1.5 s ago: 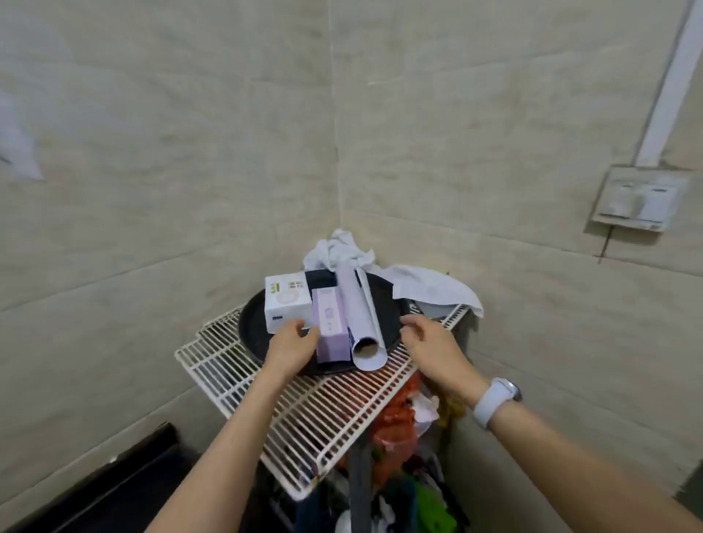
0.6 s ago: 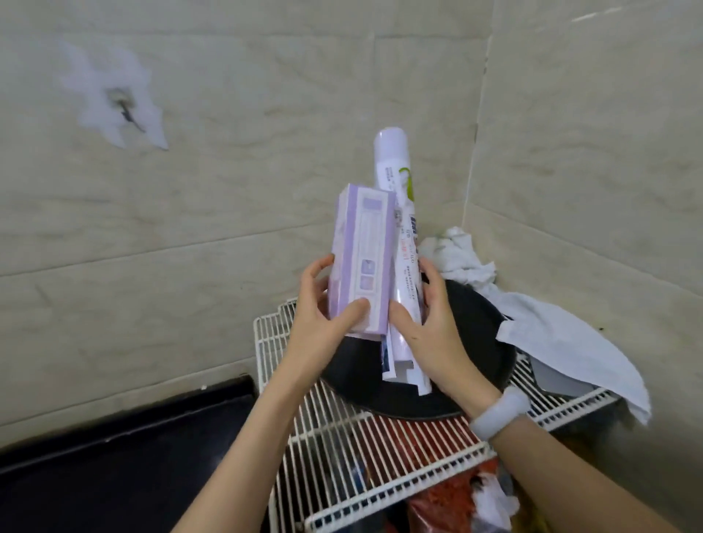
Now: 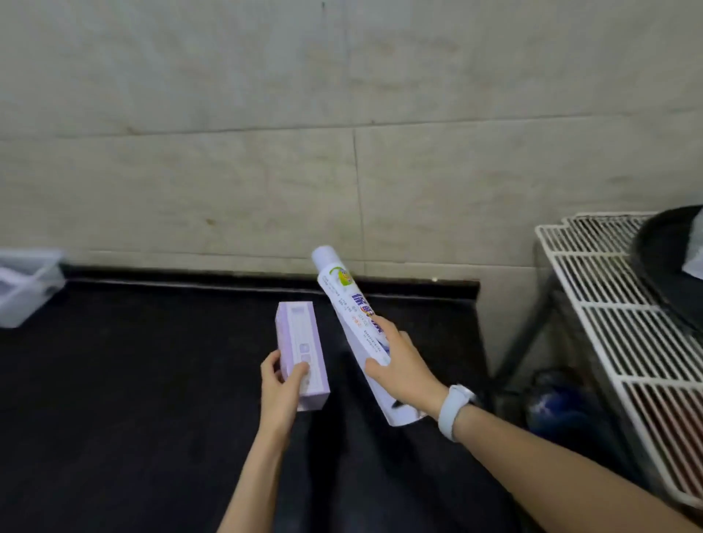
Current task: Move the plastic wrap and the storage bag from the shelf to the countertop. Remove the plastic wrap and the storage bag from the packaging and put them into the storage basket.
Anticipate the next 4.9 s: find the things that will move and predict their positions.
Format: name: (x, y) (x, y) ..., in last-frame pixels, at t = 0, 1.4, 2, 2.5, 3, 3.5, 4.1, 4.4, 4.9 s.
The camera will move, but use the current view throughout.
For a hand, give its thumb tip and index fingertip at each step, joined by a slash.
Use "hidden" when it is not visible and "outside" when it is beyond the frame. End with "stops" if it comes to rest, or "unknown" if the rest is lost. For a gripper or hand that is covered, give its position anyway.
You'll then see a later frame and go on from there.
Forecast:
white tissue box: (695, 247) (695, 247) outside (609, 198) (415, 341) (409, 338) (409, 338) (409, 338) hidden
purple storage bag box: (302, 354) (334, 330) (334, 330) (334, 330) (334, 330) (332, 332) (283, 412) outside outside
thick plastic wrap roll: (365, 330) (374, 337) (374, 337) (374, 337) (374, 337) (345, 339) (329, 389) (233, 518) outside
printed plastic wrap sleeve: (369, 343) (379, 345) (379, 345) (379, 345) (379, 345) (345, 346) (334, 401) (250, 525) outside
left hand: (304, 364)/(286, 347) (421, 269)/(421, 255) (676, 309)/(658, 272) (524, 249)/(522, 229) (321, 363)/(321, 352) (349, 339)/(326, 318) (278, 412)/(257, 393) outside outside
right hand: (367, 361)/(368, 312) (485, 237)/(473, 237) outside (655, 175)/(651, 171) (401, 346)/(420, 326) (349, 376)/(366, 357) (340, 438)/(351, 408) outside/(270, 517) outside

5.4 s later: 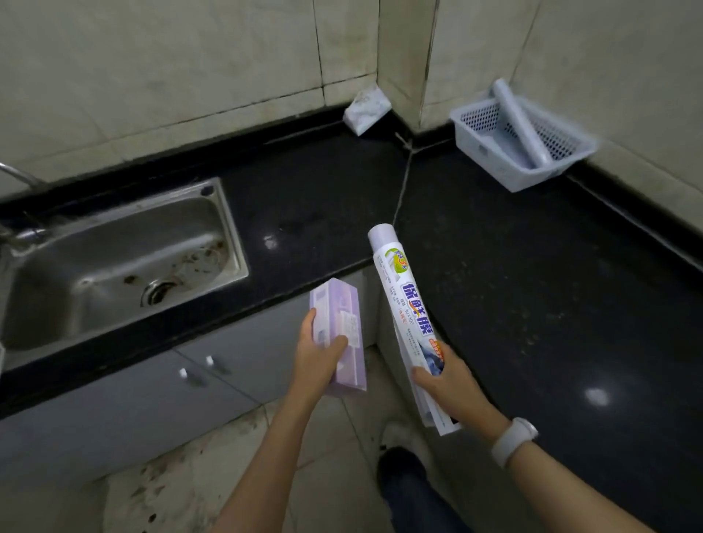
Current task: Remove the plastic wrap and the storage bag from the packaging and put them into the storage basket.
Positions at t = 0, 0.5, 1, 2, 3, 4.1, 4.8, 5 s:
purple storage bag box: (338, 334) (357, 195) (365, 170) (357, 173) (357, 173) (357, 173) (411, 155) (410, 153)
thick plastic wrap roll: (412, 324) (404, 167) (410, 136) (397, 145) (529, 71) (511, 105) stops
printed plastic wrap sleeve: (415, 336) (405, 172) (411, 141) (451, 155) (440, 128) stops
left hand: (341, 336)/(315, 306) (363, 191)/(345, 169) (378, 166)/(365, 145) (403, 143)/(400, 146) (475, 124)/(474, 119) (390, 161)/(380, 141) (408, 164)/(416, 131) (417, 136)/(416, 123)
right hand: (409, 369)/(415, 342) (403, 213)/(408, 201) (409, 184)/(415, 172) (467, 182)/(463, 187) (515, 109)/(538, 101) (456, 144)/(455, 135) (418, 148)/(427, 137) (434, 124)/(429, 125)

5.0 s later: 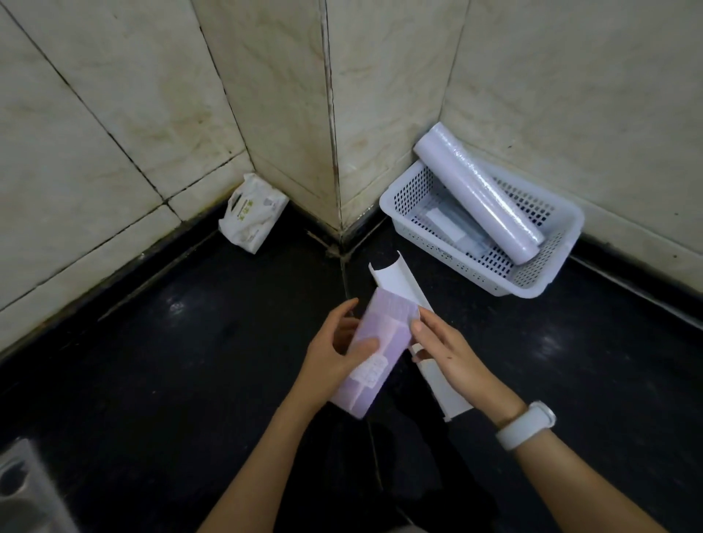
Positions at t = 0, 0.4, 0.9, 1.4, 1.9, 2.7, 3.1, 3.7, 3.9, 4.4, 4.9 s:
purple storage bag box: (373, 353) (372, 381) (368, 380) (381, 371) (378, 355) (381, 357) (381, 358) (381, 338) (372, 337) (384, 338) (384, 336)
blue-striped storage bag bundle: hidden hidden hidden hidden hidden hidden (396, 357) (379, 339) (375, 317) (396, 325) (400, 330)
left hand: (381, 336)/(366, 299) (368, 332)/(383, 349) (394, 399)/(390, 338) (395, 399)/(400, 340) (388, 379)/(391, 320) (396, 379)/(399, 320) (391, 386)/(400, 326) (389, 367)/(367, 290) (382, 357)/(355, 294) (389, 357)/(387, 300) (408, 363)/(390, 307)
right hand: (409, 322)/(391, 303) (402, 332)/(396, 293) (389, 347)/(381, 334) (397, 368)/(393, 317) (403, 344)/(389, 310) (401, 337)/(390, 320) (430, 326)/(428, 298) (415, 343)/(408, 329) (418, 348)/(413, 346) (409, 346)/(404, 321) (404, 363)/(396, 307)

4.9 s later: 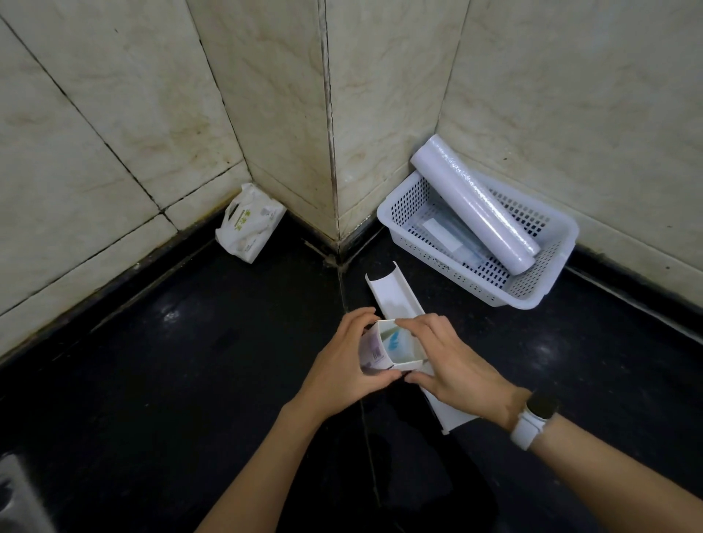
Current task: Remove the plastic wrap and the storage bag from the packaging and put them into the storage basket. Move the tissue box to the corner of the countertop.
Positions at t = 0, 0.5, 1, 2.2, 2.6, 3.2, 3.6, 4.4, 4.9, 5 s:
purple storage bag box: (382, 347) (378, 352) (365, 349) (318, 348) stops
blue-striped storage bag bundle: (399, 344) (396, 352) (395, 354) (431, 241) (434, 237) (478, 263) hidden hidden hidden hidden
left hand: (406, 377)/(388, 319) (389, 376)/(391, 330) (378, 371)/(377, 324) (411, 267)/(409, 225) (410, 260)/(406, 227) (626, 504)/(624, 473) outside outside outside outside
right hand: (402, 376)/(395, 319) (403, 362)/(383, 327) (415, 348)/(401, 341) (461, 262)/(431, 244) (478, 257)/(454, 239) outside outside outside outside outside

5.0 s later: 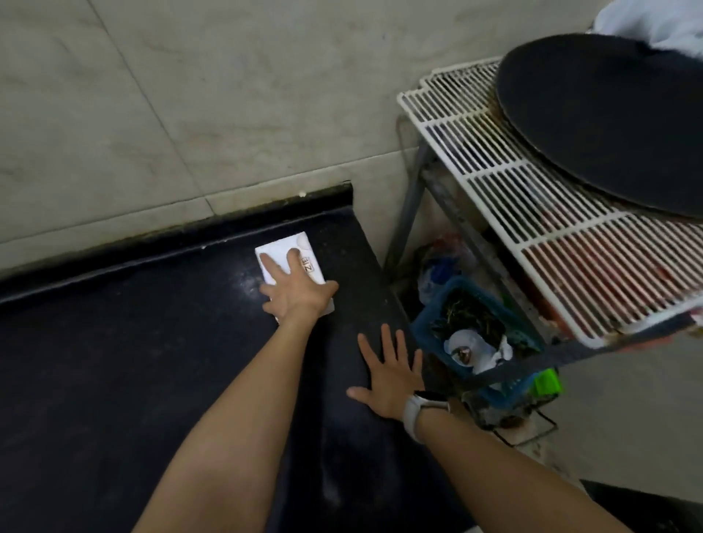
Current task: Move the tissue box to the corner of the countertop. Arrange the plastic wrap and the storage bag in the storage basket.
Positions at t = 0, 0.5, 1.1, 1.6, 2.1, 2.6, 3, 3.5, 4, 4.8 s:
white tissue box: (293, 275) (257, 458) outside outside hidden outside outside outside stops
left hand: (334, 285)/(299, 254) (266, 526)/(219, 442) outside unknown
right hand: (347, 388)/(361, 333) (295, 377)/(295, 359) outside unknown

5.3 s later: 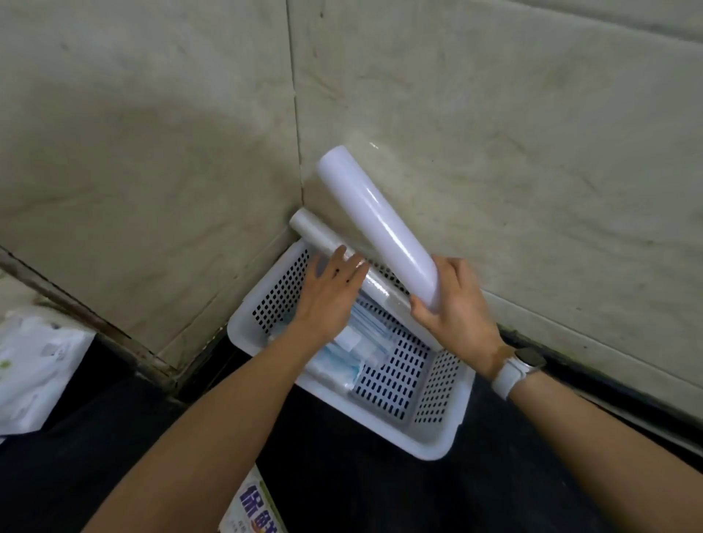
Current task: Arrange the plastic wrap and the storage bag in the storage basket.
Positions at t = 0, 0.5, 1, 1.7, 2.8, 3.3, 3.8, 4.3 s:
thick plastic wrap roll: (387, 231) (362, 257) (354, 262) (368, 276) stops
clear storage bag bundle with white label: (362, 335) (362, 335) (362, 335) (362, 335) (342, 336) (342, 330) (348, 328) (315, 352)
thin plastic wrap roll: (368, 279) (355, 290) (353, 298) (342, 291) (347, 290) (326, 302) stops
left hand: (340, 290)/(361, 256) (325, 320)/(339, 288) (322, 308)/(342, 276) (334, 352)/(323, 363) (313, 322)/(309, 323) (307, 331)/(301, 336) (318, 331)/(316, 292) (294, 350)/(298, 348)
right hand: (410, 300)/(426, 258) (393, 302)/(399, 267) (394, 314)/(390, 275) (394, 337)/(381, 310) (391, 336)/(386, 307) (363, 331)/(360, 311) (388, 321)/(386, 329) (342, 361)/(346, 343)

